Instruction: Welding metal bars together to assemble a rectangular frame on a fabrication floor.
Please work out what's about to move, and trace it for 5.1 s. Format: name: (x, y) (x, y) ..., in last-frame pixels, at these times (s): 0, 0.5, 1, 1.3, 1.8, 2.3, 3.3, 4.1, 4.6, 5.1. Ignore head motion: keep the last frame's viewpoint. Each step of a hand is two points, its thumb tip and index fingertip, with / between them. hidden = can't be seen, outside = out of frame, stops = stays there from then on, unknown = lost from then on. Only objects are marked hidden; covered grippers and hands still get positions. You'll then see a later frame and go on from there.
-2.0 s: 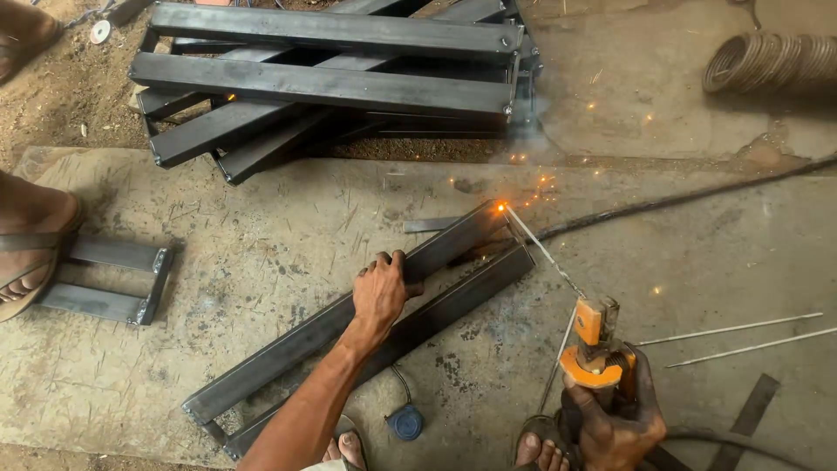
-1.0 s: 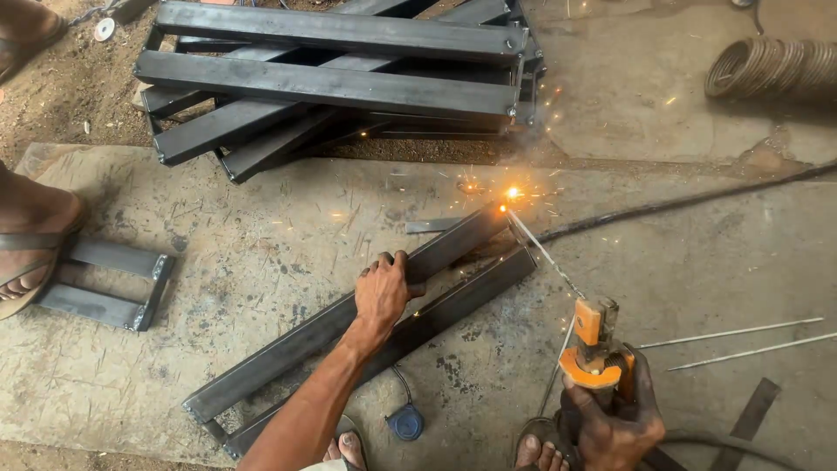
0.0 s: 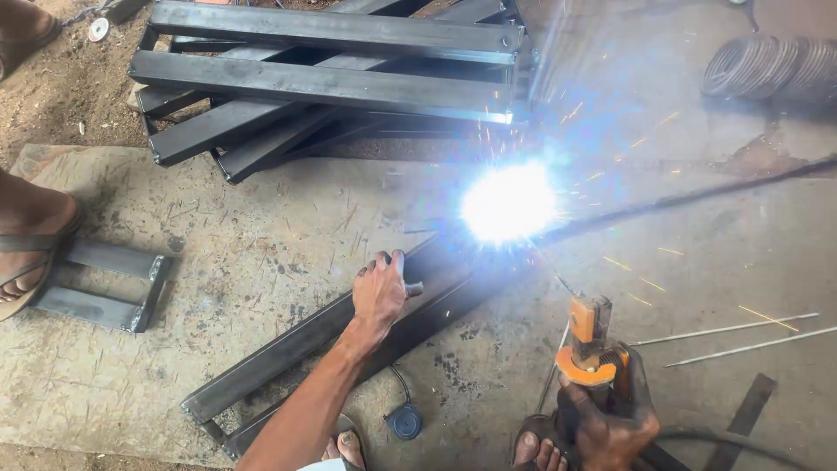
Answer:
left hand: (423, 290)/(397, 263) (422, 289)/(398, 261) (424, 290)/(398, 259) (407, 279)/(396, 258) (422, 289)/(397, 261) stops

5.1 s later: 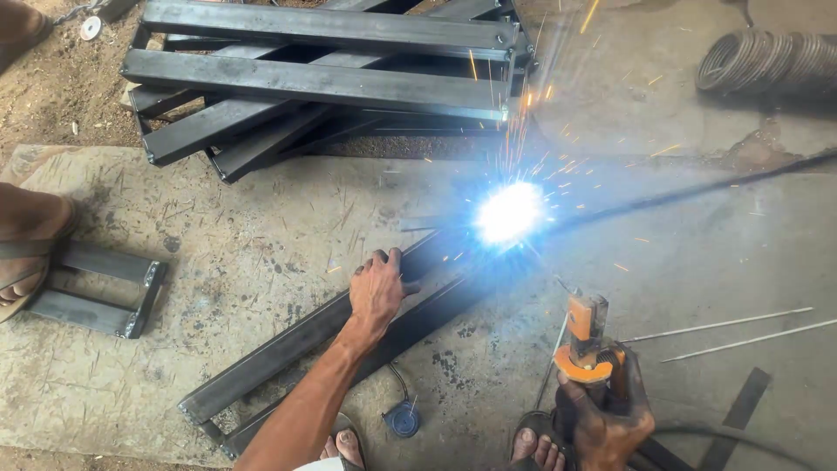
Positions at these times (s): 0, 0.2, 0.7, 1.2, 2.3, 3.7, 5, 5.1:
orange electrode holder with welding rod: (588, 356) (591, 355) (586, 357) (581, 352) (620, 429) (593, 395) stops
two-bar rectangular steel frame: (354, 332) (353, 329) (353, 333) (353, 333) (378, 332) (352, 330) stops
left hand: (421, 286)/(393, 260) (419, 287)/(393, 258) (420, 290)/(391, 261) (420, 289)/(393, 259) (416, 312)/(393, 280) (414, 301)/(382, 268) stops
right hand: (564, 370)/(595, 350) (566, 366)/(600, 344) (562, 367)/(600, 345) (562, 366)/(606, 341) (591, 440)/(616, 429) (571, 406)/(604, 388) stops

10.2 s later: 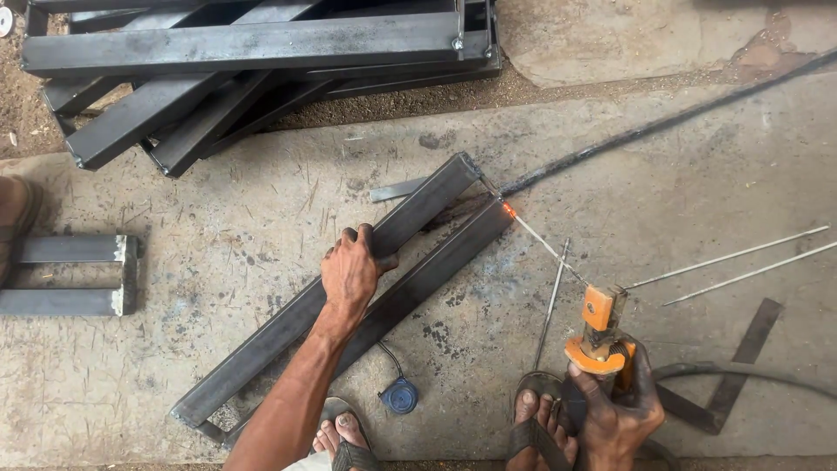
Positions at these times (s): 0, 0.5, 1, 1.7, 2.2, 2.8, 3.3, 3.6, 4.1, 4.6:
orange electrode holder with welding rod: (598, 347) (599, 348) (600, 350) (599, 349) (629, 368) (699, 413) (755, 366) (780, 382) (748, 361) (748, 361)
two-bar rectangular steel frame: (343, 304) (343, 304) (345, 304) (345, 302) (360, 289) (387, 280) (342, 323) stops
thin metal rod: (552, 305) (552, 305) (552, 305) (552, 305) (552, 305) (552, 305) (552, 305) (609, 298) (625, 453) (552, 458)
left hand: (400, 265)/(366, 236) (400, 264)/(366, 237) (401, 264)/(366, 236) (401, 264)/(367, 237) (399, 260)/(369, 233) (393, 289)/(383, 247) (564, 311)/(547, 302) (577, 309)/(570, 306) (540, 360)/(535, 362) (292, 341)/(307, 328)
right hand: (577, 363)/(611, 338) (577, 364)/(609, 342) (579, 364)/(614, 341) (577, 364)/(611, 341) (597, 382)/(635, 365) (661, 421)/(706, 407) (733, 372)/(814, 375) (743, 411)/outside outside outside

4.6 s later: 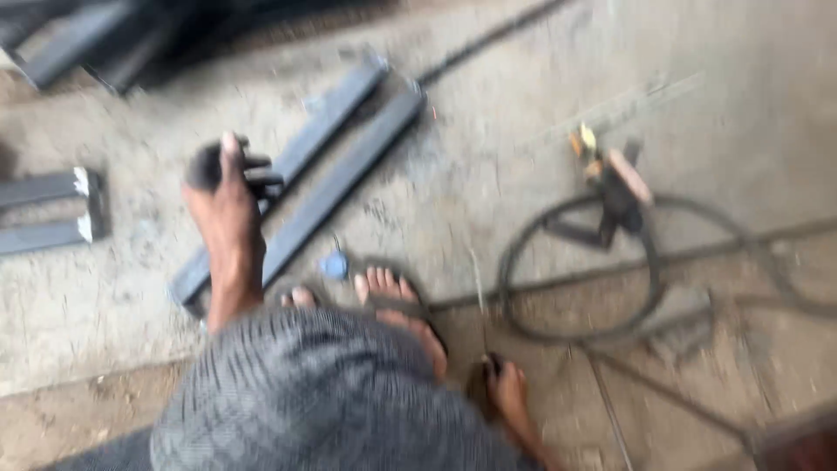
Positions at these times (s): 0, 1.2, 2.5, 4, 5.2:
orange electrode holder with welding rod: (612, 183) (612, 183) (612, 183) (612, 183) (652, 183)
thin metal rod: (480, 301) (487, 349) (488, 342) (476, 141) (458, 115)
left hand: (237, 155)/(250, 158) (311, 185)/(279, 174) (331, 204)/(309, 192) (531, 190)/(529, 196) (515, 183)/(516, 185)
right hand: (504, 381)/(503, 367) (514, 388)/(514, 387) (500, 403)/(499, 402) (553, 233)/(569, 218) (637, 226)/(695, 197)

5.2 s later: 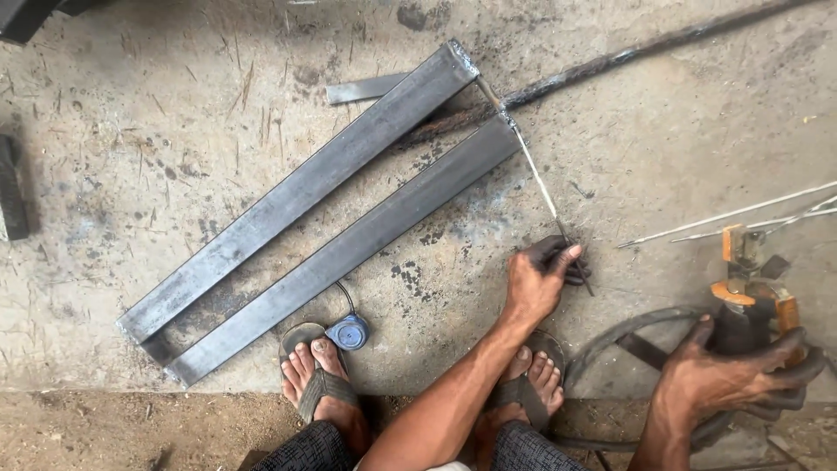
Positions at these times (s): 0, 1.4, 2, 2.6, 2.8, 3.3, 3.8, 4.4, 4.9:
orange electrode holder with welding rod: (748, 298) hidden (641, 335) (636, 330) (641, 332) (631, 331) (631, 331) (640, 331) hidden
thin metal rod: (549, 205) (575, 199) (574, 202) (576, 201) (577, 204) (574, 203) (578, 210) (576, 210) (594, 213)
left hand: (578, 251)/(576, 243) (610, 246)/(612, 251) (609, 255)/(611, 258) (611, 257)/(612, 263) (610, 259)/(611, 255) (604, 255)/(604, 247) (603, 256)/(610, 250) (614, 263)/(612, 261) (643, 254)/(636, 254)

